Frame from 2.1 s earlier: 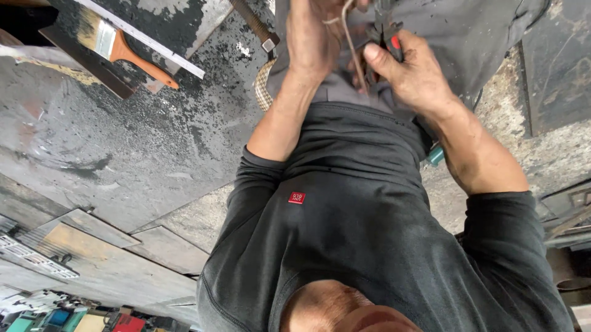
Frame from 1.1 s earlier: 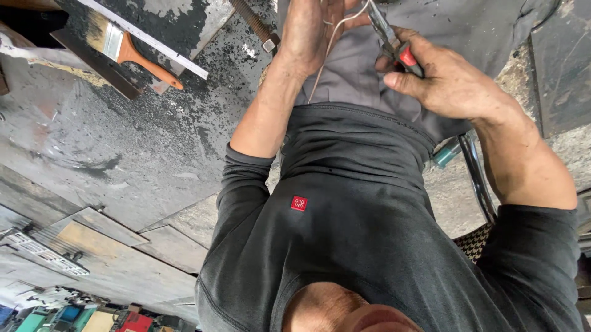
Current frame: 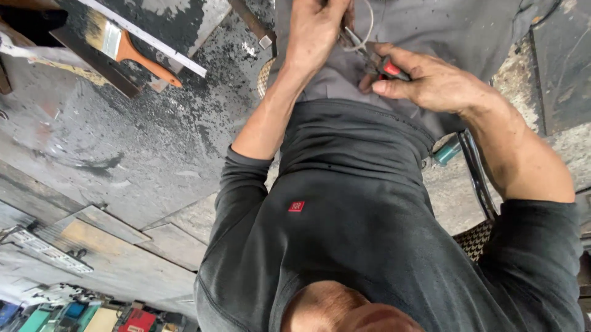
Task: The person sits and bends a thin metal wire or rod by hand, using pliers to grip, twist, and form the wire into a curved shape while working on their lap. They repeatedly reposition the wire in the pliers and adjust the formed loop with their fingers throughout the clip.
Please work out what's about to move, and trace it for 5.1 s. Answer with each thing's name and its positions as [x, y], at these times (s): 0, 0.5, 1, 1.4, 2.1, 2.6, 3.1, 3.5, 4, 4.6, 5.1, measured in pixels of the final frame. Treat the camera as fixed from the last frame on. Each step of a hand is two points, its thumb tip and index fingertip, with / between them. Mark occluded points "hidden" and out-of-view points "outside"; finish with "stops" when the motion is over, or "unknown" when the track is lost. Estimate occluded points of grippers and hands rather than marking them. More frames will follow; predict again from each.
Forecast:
thin bent metal wire: [370, 23] [350, 29] [362, 17] [354, 14] [365, 32] [379, 43] [380, 56] [361, 32] [374, 41] [368, 28] [393, 68]
pliers with red and black handles: [375, 61] [382, 42] [394, 39] [421, 26] [400, 30] [391, 69] [393, 79] [414, 56] [414, 59] [426, 54] [427, 75]
left hand: outside/[350, 12] outside [347, 6]/[357, 13] outside/[344, 16] [352, 6]/[357, 17] [354, 29]/[372, 18] [355, 39]/[372, 31] [378, 64]/[352, 38] [385, 79]/[388, 19] [399, 63]/[382, 14] [402, 86]/[419, 29]
right hand: [376, 91]/[373, 47] [380, 68]/[369, 46] [393, 42]/[376, 24] [409, 56]/[398, 24] [389, 52]/[399, 21] [374, 93]/[390, 82] [380, 111]/[377, 97] [396, 88]/[393, 67] [394, 93]/[397, 73] [403, 65]/[427, 60] [413, 108]/[415, 88]

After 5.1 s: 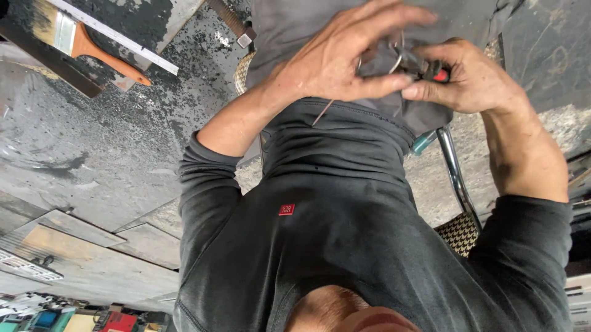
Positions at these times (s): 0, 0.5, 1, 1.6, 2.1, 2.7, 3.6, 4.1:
thin bent metal wire: [388, 61] [374, 38] [386, 44] [383, 43] [395, 22] [397, 2] [403, 29] [398, 10]
pliers with red and black handles: [420, 68] [420, 45] [415, 55] [414, 49] [454, 35] [444, 42] [423, 33] [428, 14]
left hand: [399, 81]/[419, 20] [409, 47]/[414, 19] [402, 53]/[411, 10] [396, 48]/[405, 10] [365, 10]/[385, 21] [381, 32]/outside outside outside
right hand: [406, 103]/[407, 81] [398, 74]/[408, 59] [395, 79]/[413, 67] [396, 64]/[413, 52] [420, 59]/[430, 47] [412, 63]/[421, 20] [387, 49]/[403, 41] [409, 11]/[411, 7]

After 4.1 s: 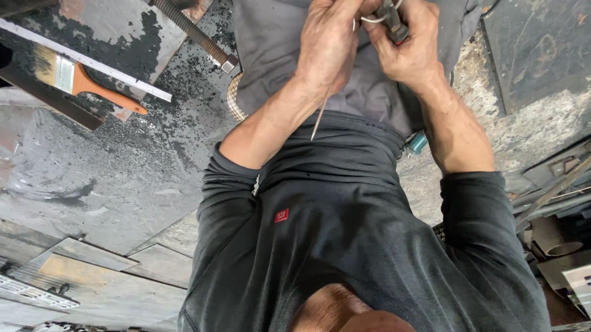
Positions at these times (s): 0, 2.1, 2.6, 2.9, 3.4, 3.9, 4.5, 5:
thin bent metal wire: [364, 19] hidden hidden hidden [338, 31] [308, 12] outside [328, 4]
pliers with red and black handles: [392, 20] [372, 21] [387, 9] [402, 4] [449, 2] [412, 4] [366, 8] [350, 16]
right hand: [375, 20]/[376, 16] [344, 44]/[350, 39] [360, 31]/[372, 24] [386, 28]/[393, 14] [441, 13]/[453, 6] outside/[469, 2] [360, 31]/outside [355, 27]/outside

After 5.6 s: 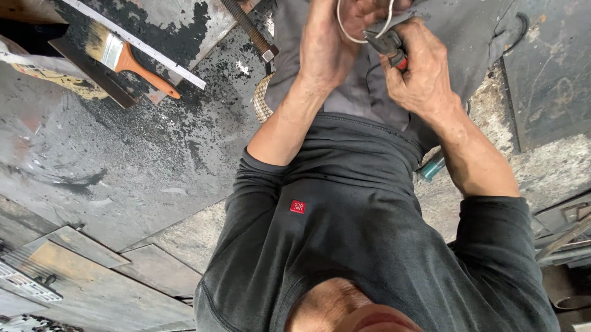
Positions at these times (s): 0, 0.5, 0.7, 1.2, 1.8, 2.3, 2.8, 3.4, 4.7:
thin bent metal wire: [366, 41] [370, 52] [373, 52] [383, 55] [378, 45] [385, 31] [393, 31] [399, 25] [375, 36]
pliers with red and black handles: [389, 46] [397, 56] [400, 56] [398, 60] [402, 49] [398, 40] [408, 43] [408, 39] [429, 25]
left hand: outside [386, 82]/[379, 8] [384, 83]/[380, 4] [396, 86]/[372, 13] outside/[363, 18] outside/[345, 19] [391, 57]/[384, 27] [407, 46]/[380, 30] outside/[368, 12]
right hand: [386, 49]/[395, 38] [380, 61]/[401, 50] [378, 62]/[401, 46] [376, 74]/[398, 49] [383, 52]/[400, 47] [382, 56]/[394, 24] [382, 60]/[399, 51] [391, 39]/[409, 37] [413, 50]/[400, 30]

